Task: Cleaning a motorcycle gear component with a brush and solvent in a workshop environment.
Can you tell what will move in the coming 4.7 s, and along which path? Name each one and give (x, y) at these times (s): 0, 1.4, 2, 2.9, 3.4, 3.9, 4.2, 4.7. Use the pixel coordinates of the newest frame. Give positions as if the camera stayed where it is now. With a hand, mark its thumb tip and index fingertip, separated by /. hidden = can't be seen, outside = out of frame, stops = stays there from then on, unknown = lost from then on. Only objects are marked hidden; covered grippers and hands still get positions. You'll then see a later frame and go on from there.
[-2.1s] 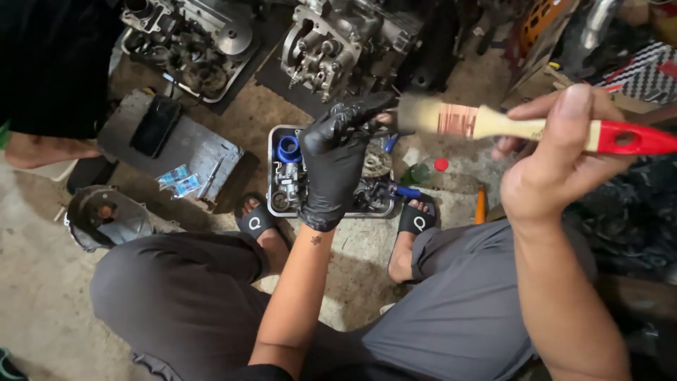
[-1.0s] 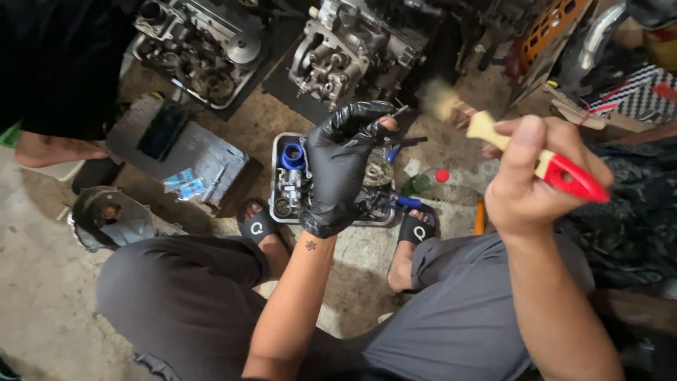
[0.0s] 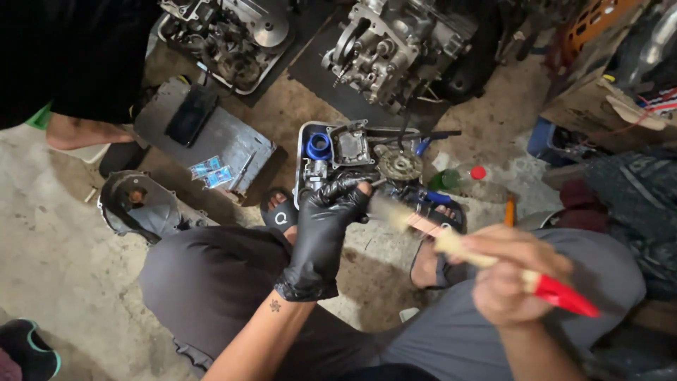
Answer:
paintbrush with red-tipped wooden handle: (476, 255) (567, 238) (562, 236) (552, 226) (527, 188) (546, 190) (548, 196) (566, 217)
small dark metal fastener: hidden hidden hidden hidden (447, 144) (453, 139) (459, 140) (460, 137)
left hand: (365, 190)/(373, 186) (344, 194)/(343, 186) (341, 200)/(339, 195) (355, 203)/(354, 197) (442, 154)/(446, 147) (444, 151)/(453, 138) (454, 148)/(456, 138) (451, 144)/(456, 135)
right hand: (485, 253)/(476, 235) (601, 220)/(560, 226) (599, 221)/(558, 230) (576, 208)/(541, 216) (519, 186)/(516, 174) (558, 194)/(552, 181) (554, 196)/(544, 184) (594, 210)/(569, 212)

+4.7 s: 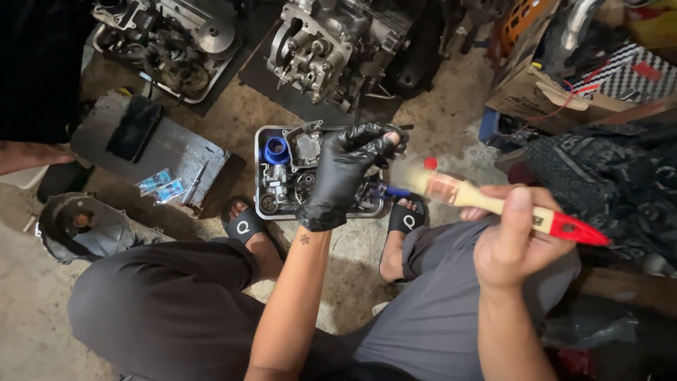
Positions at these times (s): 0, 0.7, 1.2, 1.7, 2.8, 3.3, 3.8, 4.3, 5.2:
paintbrush with red-tipped wooden handle: (497, 205) (492, 192) (493, 197) (499, 182) (493, 220) (491, 224) (487, 225) (486, 228) (484, 231)
small dark metal fastener: (400, 134) (404, 137) (413, 138) (409, 145) hidden hidden hidden hidden hidden
left hand: (391, 141)/(397, 132) (397, 146)/(403, 135) (406, 148)/(407, 154) (400, 150)/(404, 149) (304, 205)/(301, 208) (305, 206)/(302, 201) (306, 200)/(305, 200) (314, 207)/(314, 208) (317, 206)/(317, 204)
right hand: (520, 197)/(500, 200) (505, 193)/(501, 183) (508, 198)/(508, 187) (504, 193)/(507, 171) (519, 202)/(490, 206) (515, 206)/(484, 210) (510, 206)/(482, 209) (508, 210)/(475, 212) (503, 214)/(472, 215)

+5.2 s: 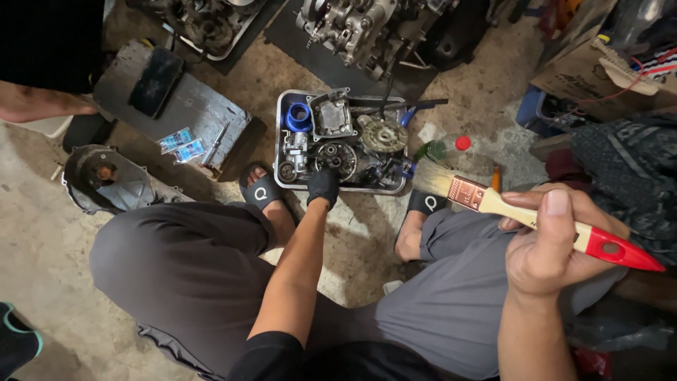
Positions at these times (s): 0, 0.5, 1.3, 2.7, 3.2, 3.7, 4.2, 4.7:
paintbrush with red-tipped wooden handle: (531, 218) (530, 218) (526, 215) (563, 154) (540, 189) (549, 178) (510, 180) (508, 200)
round silver metal washer: hidden hidden hidden (455, 118) (459, 108) (456, 112) (441, 117) (429, 116)
left hand: (336, 177)/(336, 176) (333, 177)/(332, 179) (332, 180)/(334, 176) (438, 125)/(441, 116) (444, 115)/(445, 117) (435, 121)/(439, 116) (438, 132)/(448, 98) (420, 125)/(434, 99)
right hand: (558, 200)/(518, 199) (558, 201)/(518, 198) (554, 196)/(515, 195) (560, 143)/(561, 135) (553, 164)/(526, 168) (565, 161)/(541, 156) (510, 168)/(501, 161) (517, 183)/(498, 180)

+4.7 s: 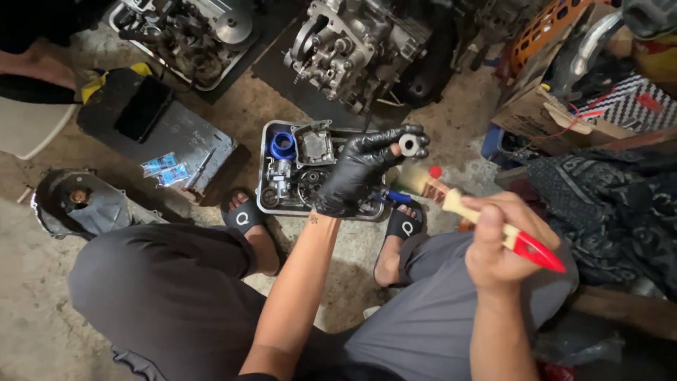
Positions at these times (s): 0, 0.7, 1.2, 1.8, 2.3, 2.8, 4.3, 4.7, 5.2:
paintbrush with red-tipped wooden handle: (478, 218) (486, 220) (496, 216) (501, 212) (501, 215) (506, 217) (514, 209) (521, 214) (528, 221)
round silver metal washer: (409, 145) (417, 153) (418, 143) (435, 154) (438, 152) (439, 152) (429, 157) (432, 166) (428, 171)
left hand: (402, 152)/(413, 131) (409, 159)/(423, 140) (411, 151)/(414, 138) (422, 154)/(427, 149) (423, 153)/(429, 145) (423, 154)/(427, 147) (420, 161)/(436, 142) (421, 169)/(434, 155) (417, 177)/(430, 159)
right hand: (485, 203)/(470, 201) (502, 204)/(475, 202) (521, 211)/(501, 209) (522, 201)/(501, 194) (522, 198)/(494, 205) (532, 205)/(504, 203) (557, 205)/(522, 203) (558, 215)/(536, 208) (575, 221)/(533, 217)

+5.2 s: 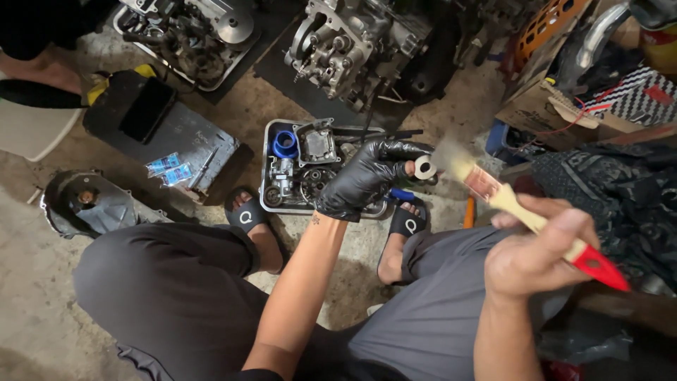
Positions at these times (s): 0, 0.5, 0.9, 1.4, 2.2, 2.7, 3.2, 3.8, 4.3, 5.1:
paintbrush with red-tipped wooden handle: (526, 216) (493, 228) (434, 189) (467, 214) (452, 209) (498, 216) (470, 160) (408, 143) (422, 152) (363, 190)
round silver metal washer: (425, 167) (418, 162) (395, 137) (404, 145) (405, 151) (405, 149) (356, 152) (343, 149) (346, 152) (340, 153)
left hand: (415, 173)/(427, 155) (409, 170)/(419, 151) (386, 145)/(392, 127) (396, 151)/(405, 136) (402, 154)/(402, 136) (398, 153)/(409, 142) (342, 159)/(353, 155) (334, 158)/(343, 152) (333, 162)/(341, 157) (330, 157)/(335, 155)
right hand: (574, 214)/(531, 211) (508, 245)/(500, 214) (419, 211)/(423, 187) (454, 222)/(458, 202) (438, 229)/(434, 206) (525, 214)/(494, 207) (487, 145)/(461, 149) (396, 143)/(397, 134) (408, 147)/(412, 144) (353, 194)/(349, 188)

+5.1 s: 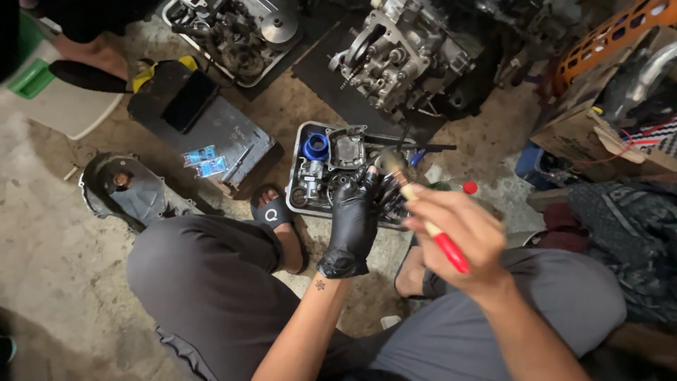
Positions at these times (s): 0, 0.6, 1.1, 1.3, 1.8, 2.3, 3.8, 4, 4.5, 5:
paintbrush with red-tipped wooden handle: (421, 210) (419, 218) (413, 221) (422, 218) (420, 220) (457, 215) (404, 245) (401, 240) (414, 233) (403, 239)
round silver metal washer: (383, 165) (380, 170) (379, 172) (380, 172) (380, 172) (376, 176) (366, 188) (365, 179) (372, 182) hidden
left hand: (373, 169)/(377, 167) (369, 179)/(373, 171) (374, 212)/(386, 201) (368, 175)/(372, 170) (371, 188)/(371, 173) (365, 175)/(369, 172) (354, 167)/(381, 165) (352, 162)/(381, 162) (354, 178)/(370, 180) (343, 170)/(368, 163)
right hand: (409, 213)/(407, 206) (405, 220)/(404, 218) (398, 223)/(396, 221) (409, 218)/(406, 214) (406, 225)/(404, 219) (445, 213)/(437, 208) (387, 244)/(384, 243) (385, 239)/(387, 240) (396, 236)/(397, 230) (390, 240)/(387, 238)

